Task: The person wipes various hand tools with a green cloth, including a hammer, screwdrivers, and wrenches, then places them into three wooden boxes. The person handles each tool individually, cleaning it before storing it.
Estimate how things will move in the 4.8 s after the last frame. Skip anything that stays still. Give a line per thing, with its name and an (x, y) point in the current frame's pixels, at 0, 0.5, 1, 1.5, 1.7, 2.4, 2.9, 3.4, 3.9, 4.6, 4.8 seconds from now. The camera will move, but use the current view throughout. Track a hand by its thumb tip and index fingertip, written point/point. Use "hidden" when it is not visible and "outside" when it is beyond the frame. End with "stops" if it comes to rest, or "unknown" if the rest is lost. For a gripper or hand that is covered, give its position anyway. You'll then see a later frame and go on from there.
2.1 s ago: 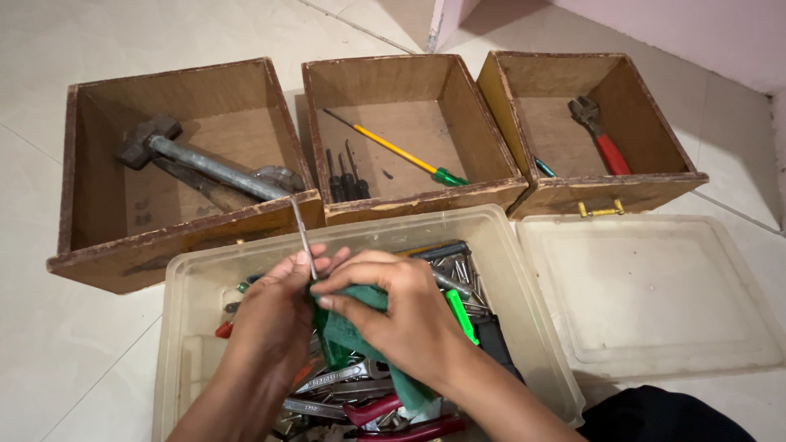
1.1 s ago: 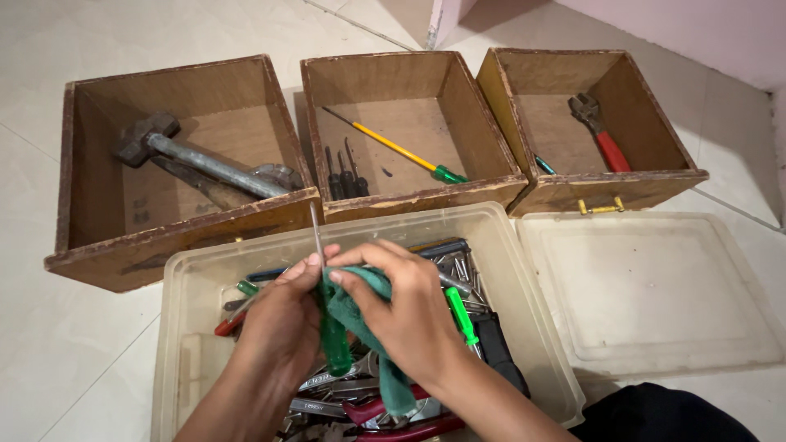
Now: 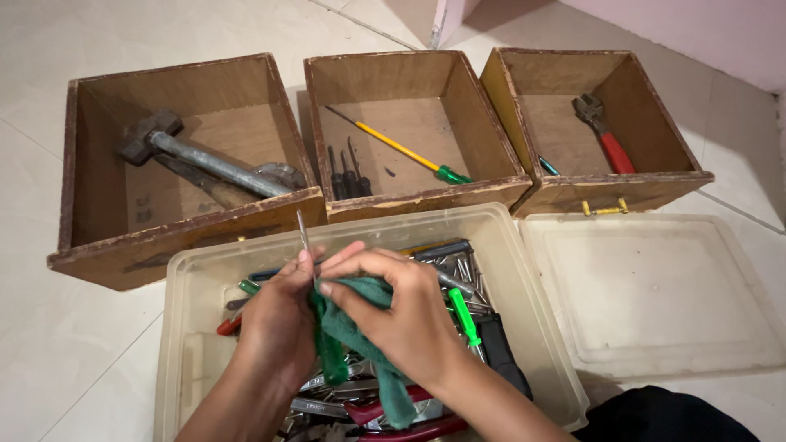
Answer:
green-handled screwdriver with bare steel shaft: (319, 298) (315, 298) (315, 294) (314, 292) (311, 294) (317, 289) (308, 278) (301, 272) (324, 256) (332, 253) (330, 255)
green cloth: (359, 331) (356, 333) (361, 334) (358, 334) (361, 337) (364, 336) (343, 322) (353, 354) (370, 287) (357, 271) (361, 312)
left hand: (299, 245)/(328, 248) (304, 240)/(330, 257) (300, 238)/(317, 262) (302, 243)/(319, 257) (298, 242)/(318, 254) (298, 243)/(320, 256) (278, 237)/(299, 250) (261, 233)/(289, 238) (321, 236)/(340, 250) (325, 240)/(333, 238) (323, 245)/(332, 240)
right hand: (328, 290)/(330, 274) (325, 293)/(324, 276) (326, 294)/(326, 276) (325, 294)/(324, 273) (326, 307)/(322, 288) (329, 294)/(329, 277) (316, 311)/(322, 288) (314, 303)/(316, 289) (344, 276)/(357, 257) (353, 281)/(356, 259) (344, 276)/(361, 287)

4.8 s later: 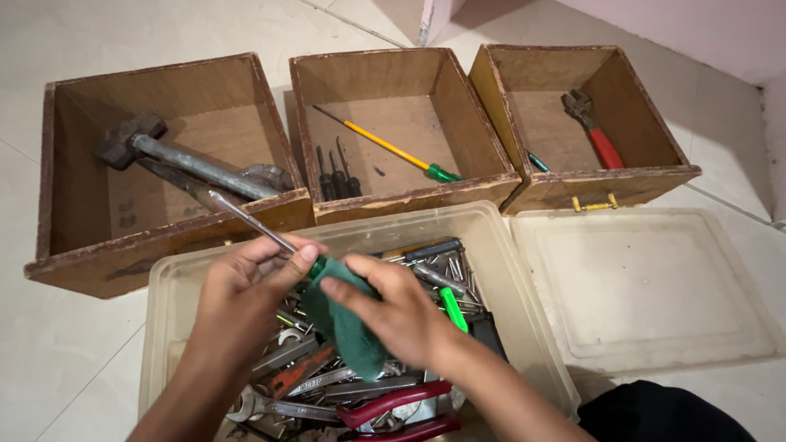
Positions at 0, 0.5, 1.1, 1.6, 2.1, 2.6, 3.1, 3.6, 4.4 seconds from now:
green-handled screwdriver with bare steel shaft: (314, 264) (318, 262) (320, 264) (325, 274) (326, 269) (322, 263) (293, 249) (211, 221) (272, 242)
green cloth: (346, 322) (336, 331) (339, 337) (343, 339) (338, 340) (340, 340) (338, 311) (438, 252) (351, 287)
left hand: (307, 254)/(317, 248) (315, 256)/(326, 250) (324, 264)/(336, 258) (324, 267)/(336, 262) (328, 265)/(339, 259) (334, 264)/(329, 277) (280, 233)/(298, 241) (203, 206)/(229, 219) (256, 223)/(283, 235)
right hand: (327, 285)/(347, 296) (331, 295)/(345, 273) (326, 302)/(350, 278) (339, 305)/(337, 305) (327, 309)/(345, 305) (336, 304)/(363, 293) (369, 245)/(358, 248) (493, 178)/(461, 186) (322, 302)/(316, 275)

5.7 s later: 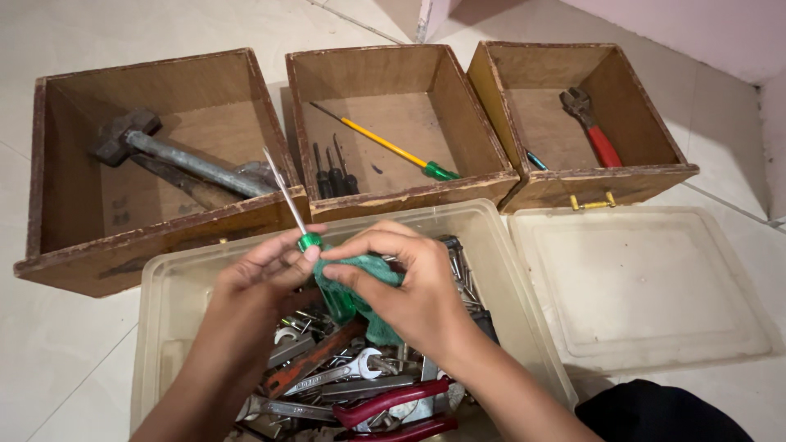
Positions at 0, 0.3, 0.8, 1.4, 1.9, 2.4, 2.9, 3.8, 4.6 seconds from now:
green-handled screwdriver with bare steel shaft: (308, 242) (296, 238) (307, 232) (317, 240) (314, 242) (308, 243) (309, 253) (300, 253) (279, 259)
green cloth: (365, 280) (367, 298) (361, 308) (364, 290) (365, 304) (353, 310) (353, 322) (349, 322) (332, 332)
left hand: (308, 257)/(323, 237) (297, 248)/(311, 226) (293, 246)/(309, 223) (308, 261)/(316, 236) (305, 260)/(314, 243) (295, 258)/(312, 241) (290, 252)/(326, 248) (279, 246)/(319, 235) (257, 256)/(292, 250)
right hand: (334, 280)/(331, 263) (339, 299)/(330, 278) (328, 300)/(322, 282) (329, 281)/(332, 268) (327, 288)/(331, 273) (315, 302)/(320, 282) (315, 310)/(316, 291) (311, 297)/(313, 281) (303, 357)/(309, 318)

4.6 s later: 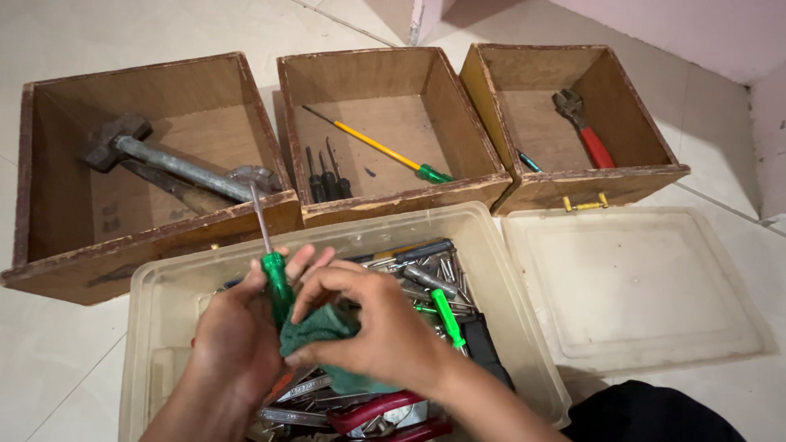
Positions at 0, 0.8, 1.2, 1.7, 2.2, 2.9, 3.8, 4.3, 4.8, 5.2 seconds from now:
green-handled screwdriver with bare steel shaft: (271, 262) (316, 251) (357, 135) (360, 157) (353, 182) (350, 171) stops
green cloth: (327, 334) (378, 324) (378, 324) (378, 324) (378, 324) (378, 324) (367, 295) (479, 266) (482, 269) (474, 267)
left hand: (250, 259)/(286, 252) (301, 251)/(315, 223) (360, 164)/(351, 119) (341, 172)/(347, 132) (341, 190)/(355, 165) (348, 173)/(335, 126) (329, 305)/(328, 260) (340, 337)/(344, 324) (292, 323)/(282, 313) (306, 337)/(297, 327)
right hand: (296, 360)/(302, 321) (336, 295)/(335, 261) (368, 175)/(362, 143) (365, 176)/(364, 170) (371, 190)/(375, 182) (366, 140)/(368, 138) (396, 313)/(358, 277) (488, 215)/(464, 210) (439, 221)/(454, 227) (430, 218)/(443, 225)

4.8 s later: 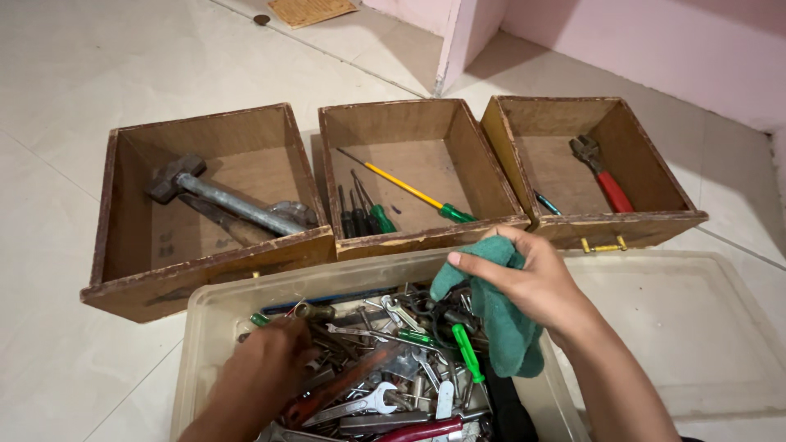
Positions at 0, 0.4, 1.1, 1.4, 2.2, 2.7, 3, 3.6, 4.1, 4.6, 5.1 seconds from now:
green cloth: (499, 307) (491, 304) (483, 308) (483, 309) (385, 323) (389, 334) (381, 330) (378, 326) (378, 323) (359, 324) (369, 340)
silver open-ended wrench: (351, 406) (351, 406) (351, 406) (366, 401) (314, 347) (311, 343) (316, 338) (314, 335) (311, 332) (290, 334) (309, 320)
left hand: (315, 352)/(305, 342) (327, 368)/(319, 356) (354, 394)/(366, 361) (350, 407)/(372, 352) (357, 348)/(357, 336) (342, 342)/(348, 328) (342, 349)/(338, 342) (332, 346)/(341, 331) (339, 340)/(341, 326) (321, 341)/(328, 329) (318, 330)/(328, 315)
right hand: (457, 259)/(471, 265) (448, 257)/(460, 262) (440, 265)/(454, 267) (438, 268)/(452, 270) (361, 333)/(351, 309) (369, 312)/(351, 297) (363, 320)/(358, 310) (371, 315)/(377, 310) (373, 319)/(369, 310) (363, 324)/(341, 298) (347, 303)/(343, 295)

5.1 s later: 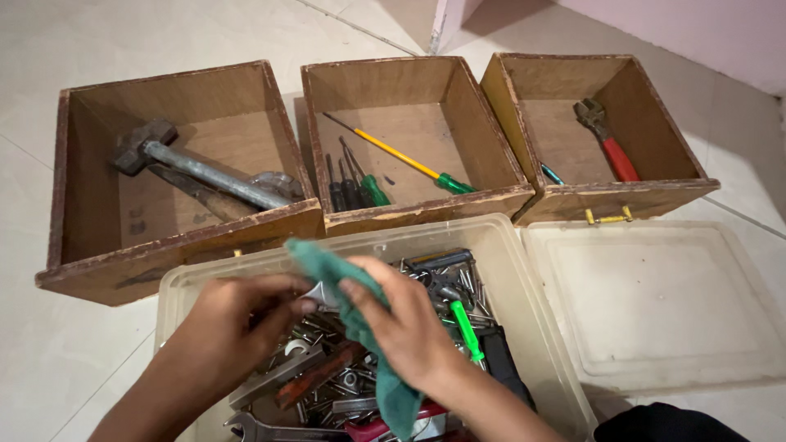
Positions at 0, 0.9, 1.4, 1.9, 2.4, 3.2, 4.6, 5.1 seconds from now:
green cloth: (366, 322) (354, 313) (371, 324) (392, 315) (356, 306) (378, 309) (358, 289) (379, 326)
silver open-ended wrench: (301, 302) (288, 319) (304, 309) (319, 299) (291, 320) (303, 320) (301, 282) (307, 276)
left hand: (311, 312)/(321, 296) (317, 329)/(321, 314) (315, 318)/(320, 307) (323, 316)/(328, 294) (323, 329)/(327, 313) (308, 325)/(318, 323) (306, 297)/(317, 281) (304, 297)/(315, 283)
right hand: (342, 284)/(337, 274) (328, 305)/(338, 298) (335, 298)/(329, 287) (365, 248)/(369, 279) (341, 293)/(348, 285) (378, 301)/(335, 274) (340, 275)/(349, 276) (347, 270)/(345, 280)

